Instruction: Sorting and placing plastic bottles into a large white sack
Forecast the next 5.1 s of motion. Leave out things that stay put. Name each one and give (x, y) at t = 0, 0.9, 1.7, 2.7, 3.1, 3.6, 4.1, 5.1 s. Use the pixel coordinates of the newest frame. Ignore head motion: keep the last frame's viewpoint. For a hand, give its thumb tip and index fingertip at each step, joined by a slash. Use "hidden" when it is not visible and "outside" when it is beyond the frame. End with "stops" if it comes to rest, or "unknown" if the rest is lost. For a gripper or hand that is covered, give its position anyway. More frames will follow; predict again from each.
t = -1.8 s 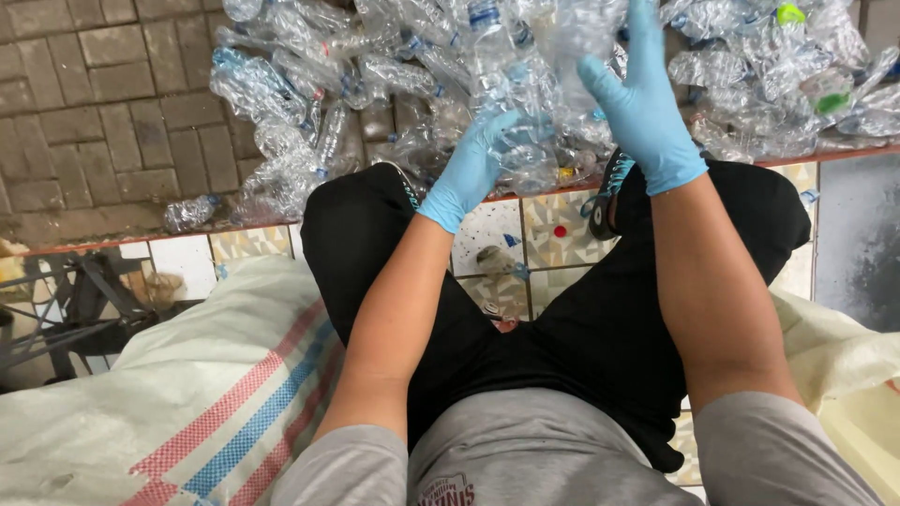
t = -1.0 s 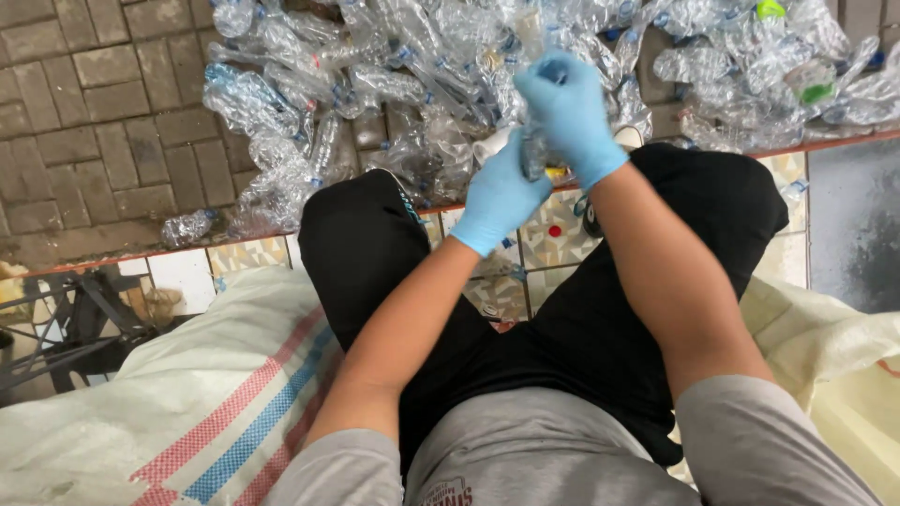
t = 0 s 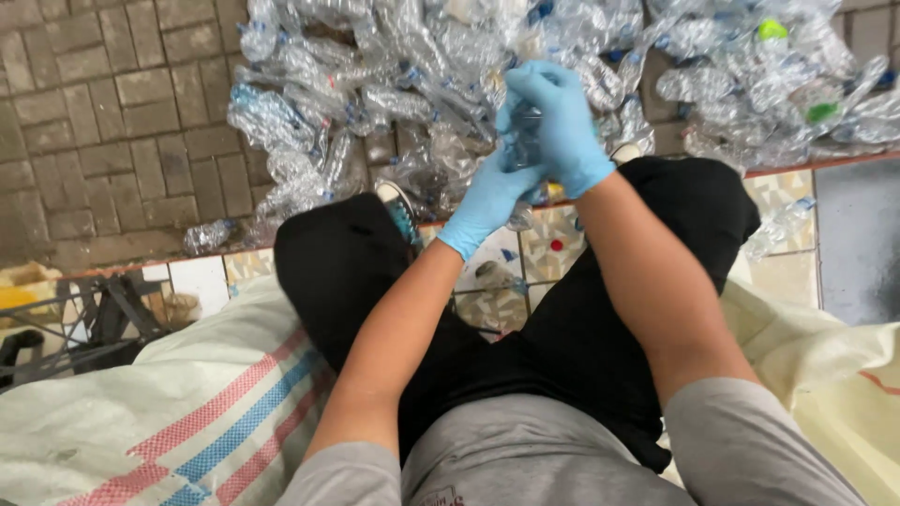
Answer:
clear plastic bottle: (526, 141) (534, 199) (511, 119) (519, 108) (534, 99) (849, 252) outside hidden
left hand: (546, 170)/(541, 154) (511, 244)/(551, 238) (529, 139)/(528, 139) (544, 125)/(531, 101) (552, 122)/(544, 90) (836, 280)/(849, 256) (828, 402)/outside (518, 168)/(500, 116)
right hand: (514, 81)/(516, 99) (593, 104)/(535, 118) (484, 78)/(491, 82) (502, 58)/(505, 72) (513, 53)/(520, 70) outside/(876, 173) outside (633, 124)/(641, 127)

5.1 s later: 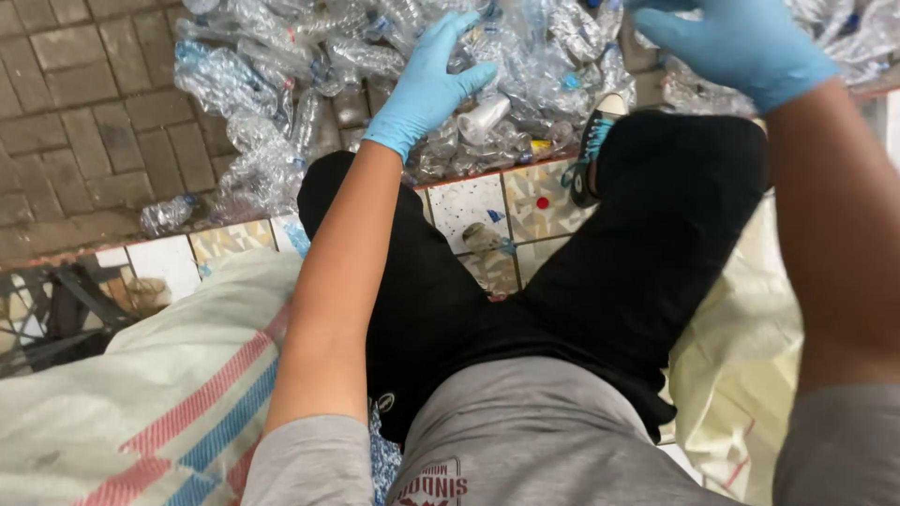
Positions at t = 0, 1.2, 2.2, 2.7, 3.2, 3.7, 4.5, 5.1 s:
clear plastic bottle: hidden (493, 49) (530, 193) (527, 153) (536, 200) (519, 211) (517, 96) (683, 227)
left hand: (495, 63)/(475, 7) (449, 65)/(427, 36) (498, 168)/(537, 186) (547, 183)/(538, 154) (529, 219)/(566, 233) (526, 219)/(534, 220) (544, 122)/(537, 106) (672, 275)/(672, 241)
right hand: outside/(625, 10) (488, 74)/(513, 51) (541, 123)/(521, 131) (506, 104)/(505, 114) (583, 118)/(520, 121) (505, 136)/(515, 154) (507, 56)/(518, 67) (658, 227)/(696, 226)

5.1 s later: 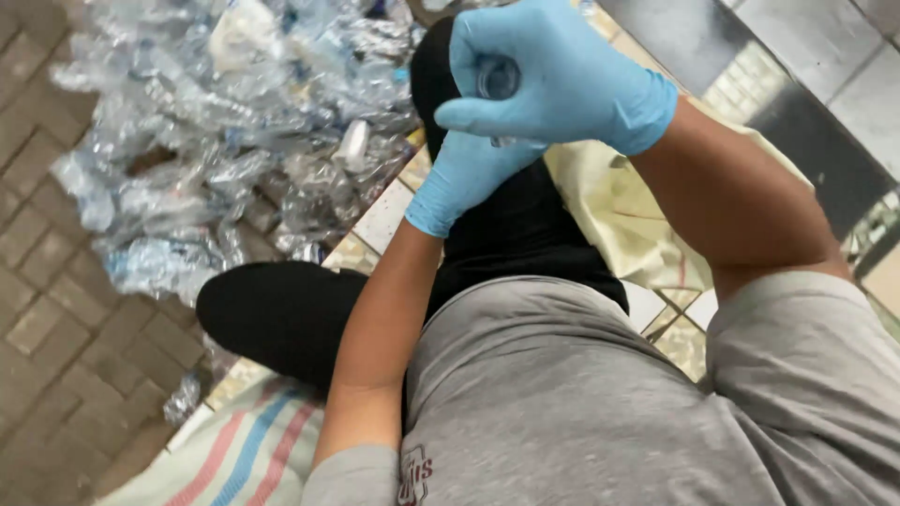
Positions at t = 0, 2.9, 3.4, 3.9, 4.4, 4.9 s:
heap of clear plastic bottles: (260, 91) (260, 91) (307, 104) (345, 115) (322, 120) (293, 93)
left hand: (537, 146)/(523, 119) (203, 197)/(189, 211) unknown

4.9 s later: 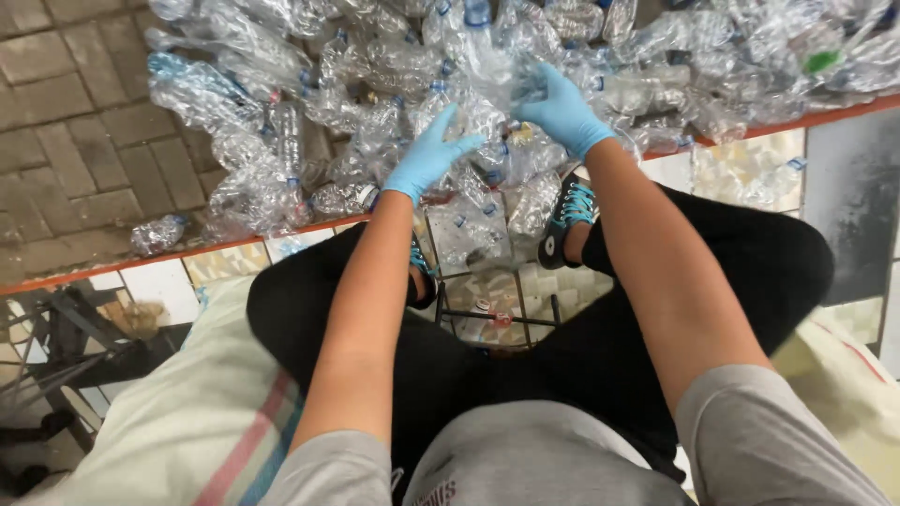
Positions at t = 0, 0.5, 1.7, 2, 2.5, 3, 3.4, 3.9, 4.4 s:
clear plastic bottle: hidden (447, 114) (495, 133) (503, 158) (533, 271) (508, 146) (489, 218) (516, 365) (501, 202)
heap of clear plastic bottles: (478, 98) (492, 132) stops
left hand: (482, 139)/(454, 103) (463, 115)/(465, 97) (517, 171)/(488, 157) (548, 199)/(532, 166) (522, 322)/(556, 304) (542, 187)/(538, 160) (492, 249)/(520, 247) (469, 410)/(526, 405) (526, 215)/(517, 178)
right hand: (509, 115)/(513, 75) (501, 163)/(499, 110) (486, 114)/(514, 78) (481, 164)/(491, 117) (560, 273)/(498, 203) (488, 131)/(500, 117) (517, 182)/(481, 134) (514, 319)/(509, 296) (499, 173)/(505, 153)

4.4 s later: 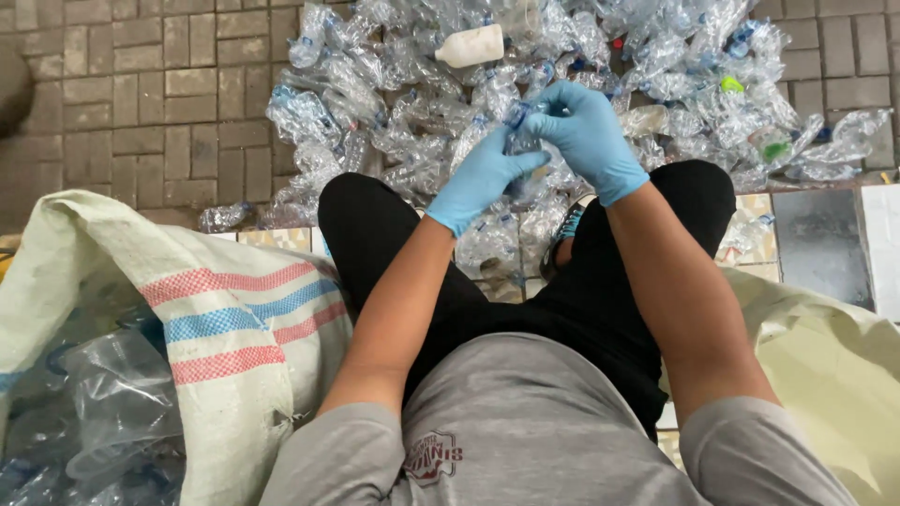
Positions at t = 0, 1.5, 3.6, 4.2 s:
clear plastic bottle: (523, 148) (785, 74) hidden hidden
clear plastic bottle: hidden hidden (520, 158) (522, 187)
left hand: (540, 154)/(535, 137) (755, 120)/(811, 62) (467, 104)/(467, 83) (489, 117)/(483, 102)

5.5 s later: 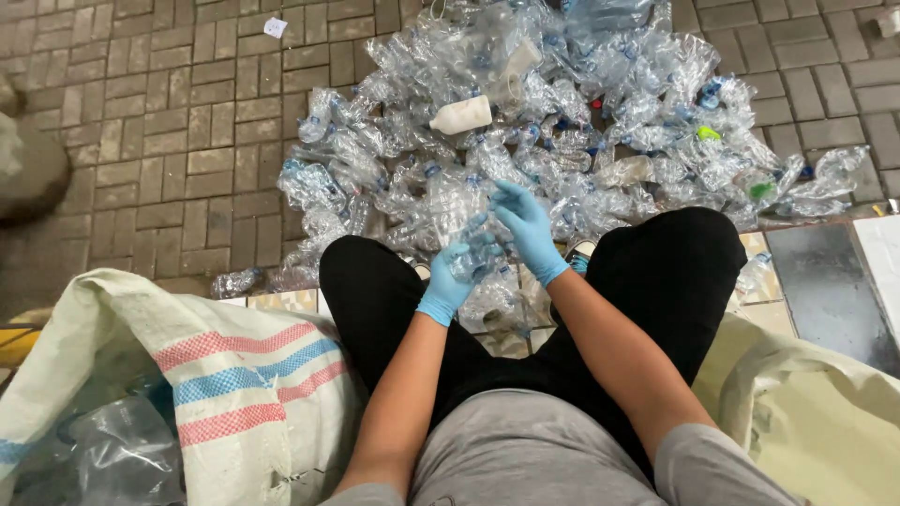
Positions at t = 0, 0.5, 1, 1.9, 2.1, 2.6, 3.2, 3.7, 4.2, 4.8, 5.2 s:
clear plastic bottle: (478, 247) (507, 271) (509, 269) (515, 258) (513, 265) (507, 231) (535, 262) (528, 261) (519, 229) (502, 219) (572, 219)
left hand: (466, 243)/(478, 228) (479, 278)/(534, 280) (510, 261)/(530, 274) (532, 262)/(545, 285) (512, 259)/(529, 275) (525, 246)/(509, 247) (560, 293)/(562, 309) (529, 285)/(534, 283) (536, 258)/(530, 263) (523, 248)/(516, 242) (596, 255)/(596, 230)
right hand: (495, 212)/(494, 183) (530, 207)/(495, 213) (501, 201)/(495, 215) (535, 188)/(489, 202) (521, 186)/(506, 208) (497, 178)/(501, 190) (587, 182)/(517, 190) (560, 172)/(522, 219) (528, 158)/(514, 197) (491, 167)/(491, 194) (563, 204)/(570, 155)

